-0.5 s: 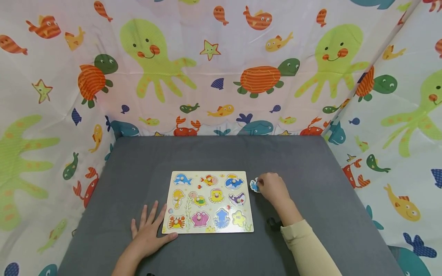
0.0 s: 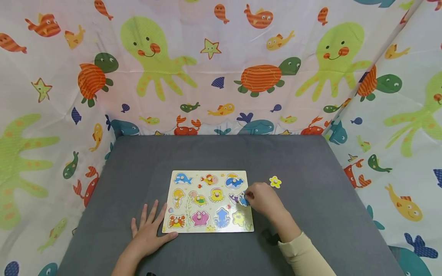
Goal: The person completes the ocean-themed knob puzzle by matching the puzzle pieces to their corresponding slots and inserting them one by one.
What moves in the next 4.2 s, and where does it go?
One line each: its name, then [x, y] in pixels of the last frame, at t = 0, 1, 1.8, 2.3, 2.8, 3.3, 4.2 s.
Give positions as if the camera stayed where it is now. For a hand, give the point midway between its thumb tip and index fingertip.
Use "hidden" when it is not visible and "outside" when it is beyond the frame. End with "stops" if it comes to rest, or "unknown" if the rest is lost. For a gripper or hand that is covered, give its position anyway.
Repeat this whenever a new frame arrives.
blue squid puzzle piece: [244, 199] [219, 220] stops
yellow starfish puzzle piece: [275, 182] [275, 182] [275, 182] [275, 182] [274, 181] [274, 181] [263, 188]
right hand: [247, 195] [221, 216] [221, 215] [225, 211] [256, 185] [275, 179] [265, 188]

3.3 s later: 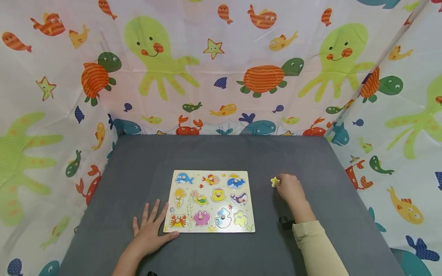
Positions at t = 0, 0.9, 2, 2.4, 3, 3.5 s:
yellow starfish puzzle piece: [276, 182] [265, 188] [240, 218] stops
right hand: [277, 180] [267, 188] [242, 217] stops

